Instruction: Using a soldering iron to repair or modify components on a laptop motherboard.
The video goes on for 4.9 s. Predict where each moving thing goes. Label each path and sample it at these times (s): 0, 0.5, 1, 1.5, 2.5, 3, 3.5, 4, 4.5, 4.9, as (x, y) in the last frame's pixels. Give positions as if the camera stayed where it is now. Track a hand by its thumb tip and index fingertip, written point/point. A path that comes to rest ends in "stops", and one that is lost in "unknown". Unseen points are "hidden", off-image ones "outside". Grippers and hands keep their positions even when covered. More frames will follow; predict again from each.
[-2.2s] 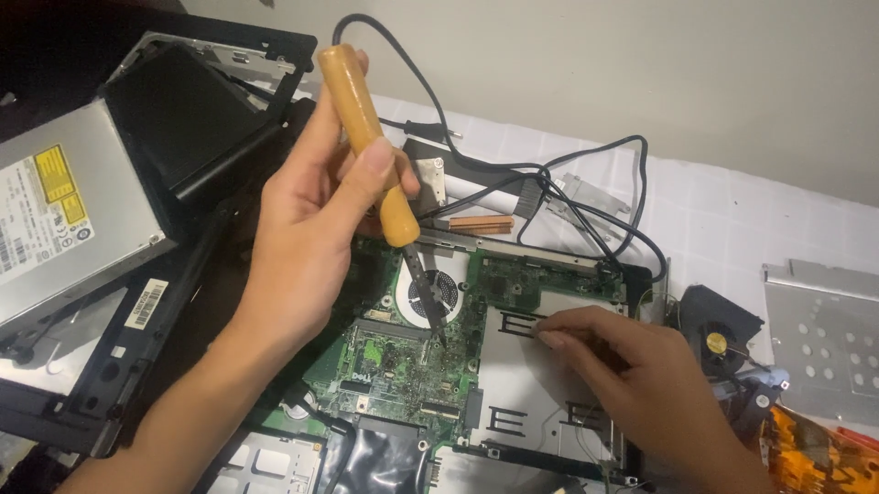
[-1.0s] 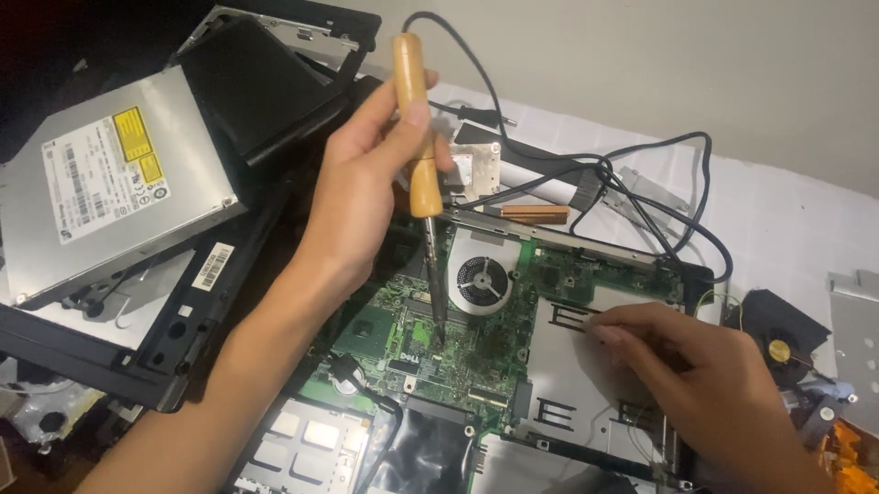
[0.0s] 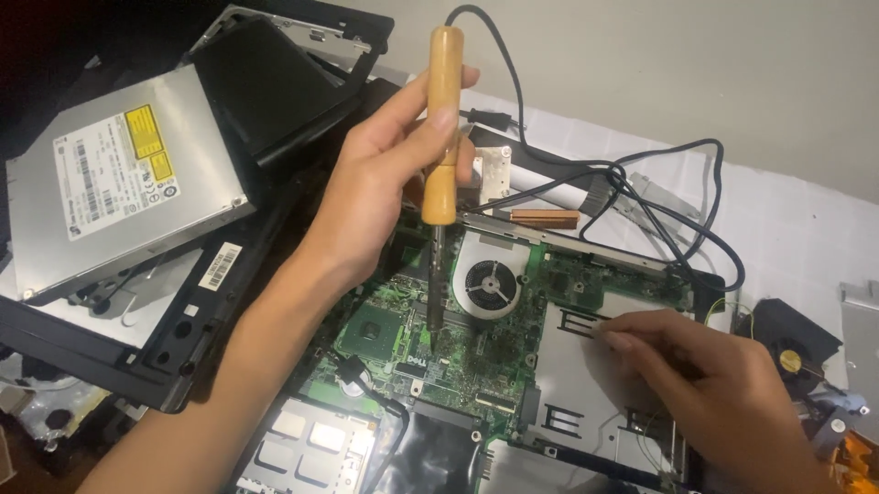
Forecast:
wooden-handled soldering iron: (439, 195) (437, 194) (449, 199) (471, 219) (470, 232) (473, 239) stops
left hand: (448, 112)/(480, 74) (448, 110)/(478, 66) (455, 114)/(487, 75) (484, 142)/(514, 117) (494, 167)/(509, 141) (493, 169)/(511, 150) (497, 169)/(511, 154) (496, 169)/(513, 149) (498, 171)/(511, 152) (500, 170)/(513, 156)

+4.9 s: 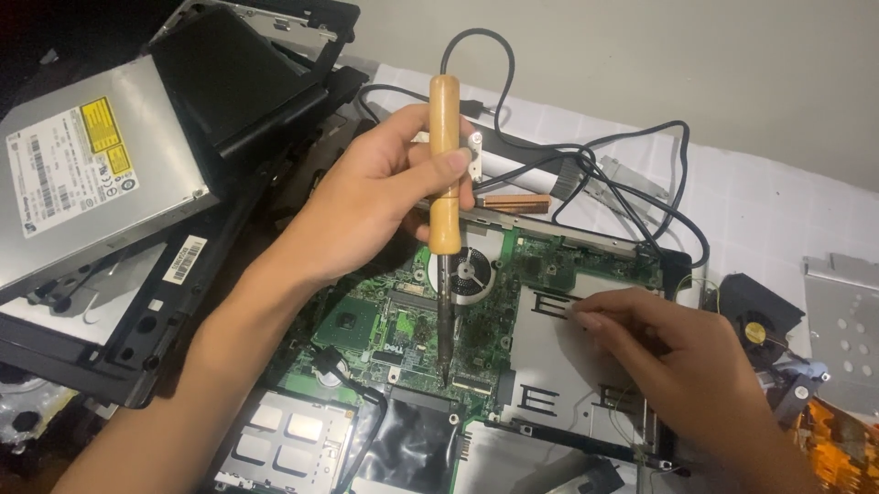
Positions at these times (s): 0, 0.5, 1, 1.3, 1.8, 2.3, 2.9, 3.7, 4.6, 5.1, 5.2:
wooden-handled soldering iron: (444, 226) (441, 224) (447, 227) (446, 224) (444, 225) (444, 225) (447, 228) (450, 230) (452, 227) (434, 188) (431, 181)
left hand: (464, 155)/(478, 141) (461, 151)/(479, 130) (467, 152)/(478, 153) (465, 150)/(485, 136) (463, 150)/(487, 136) (463, 150)/(484, 138) (469, 154)/(480, 155) (474, 159)/(485, 159) (474, 154)/(490, 148) (434, 111)/(451, 72) (424, 100)/(437, 59)

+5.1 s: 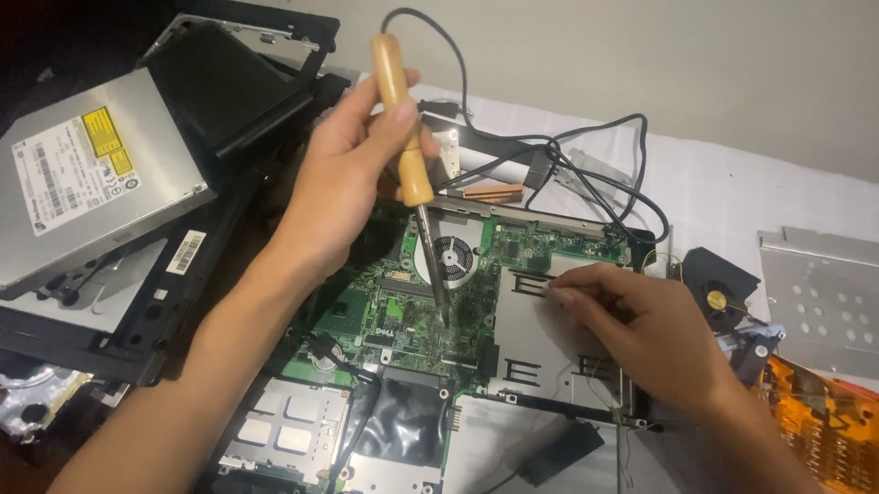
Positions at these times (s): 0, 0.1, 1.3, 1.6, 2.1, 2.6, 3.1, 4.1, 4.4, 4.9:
wooden-handled soldering iron: (413, 178) (410, 172) (420, 159) (419, 154) (425, 153) stops
left hand: (409, 106)/(424, 73) (399, 96)/(410, 62) (398, 103)/(395, 92) (393, 97)/(383, 72) (399, 102)/(376, 82) (404, 107)/(376, 87) (410, 108)/(377, 86) (411, 112)/(382, 92) (408, 112)/(381, 88) (411, 110)/(380, 81)
right hand: (567, 297)/(553, 291) (569, 295)/(552, 287) (577, 290)/(557, 290) (577, 285)/(560, 285) (602, 264)/(587, 259) (592, 268)/(581, 263) stops

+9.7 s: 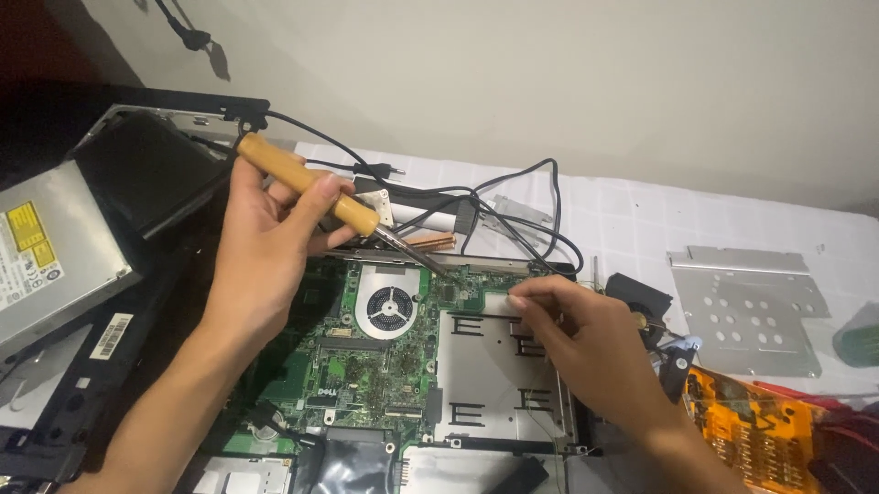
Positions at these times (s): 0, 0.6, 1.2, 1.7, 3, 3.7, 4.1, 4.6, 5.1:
wooden-handled soldering iron: (353, 213) (356, 213) (353, 213) (356, 213) (356, 212) (365, 217) (348, 207) (334, 207) (332, 206)
left hand: (329, 179)/(301, 150) (330, 179)/(302, 150) (331, 180)/(306, 154) (333, 178)/(310, 154) (331, 180)/(307, 159) (343, 185)/(316, 167) (318, 168)/(291, 148) (307, 166)/(285, 139) (304, 164)/(287, 146)
right hand: (516, 304)/(508, 304) (516, 304)/(509, 304) (515, 302)/(509, 303) (517, 301)/(512, 303) (517, 301)/(510, 304) (528, 296)/(519, 303) stops

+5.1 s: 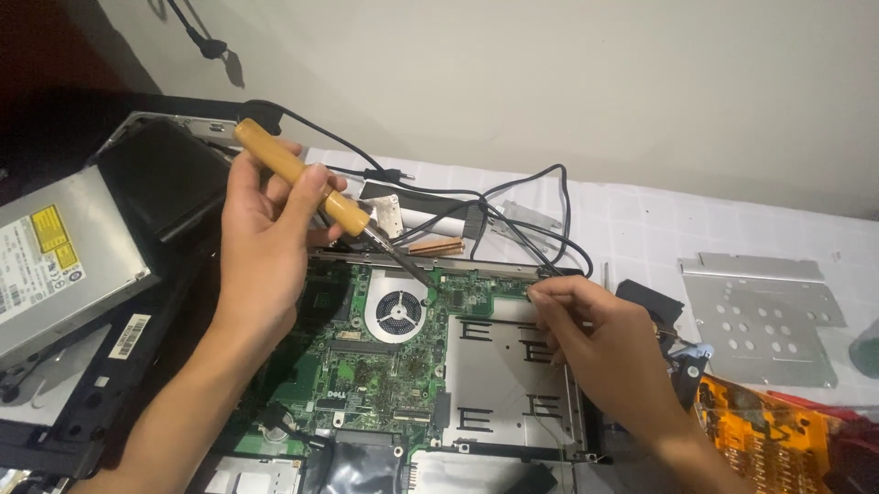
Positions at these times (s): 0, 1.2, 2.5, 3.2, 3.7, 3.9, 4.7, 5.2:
wooden-handled soldering iron: (343, 210) (351, 212) (353, 215) (353, 215) (362, 221) (368, 225) (374, 238) (376, 236)
left hand: (317, 169)/(301, 152) (320, 171)/(300, 155) (335, 179)/(288, 157) (337, 179)/(293, 159) (351, 191)/(301, 164) (362, 202)/(307, 171) (378, 216)/(314, 189) (378, 214)/(320, 186)

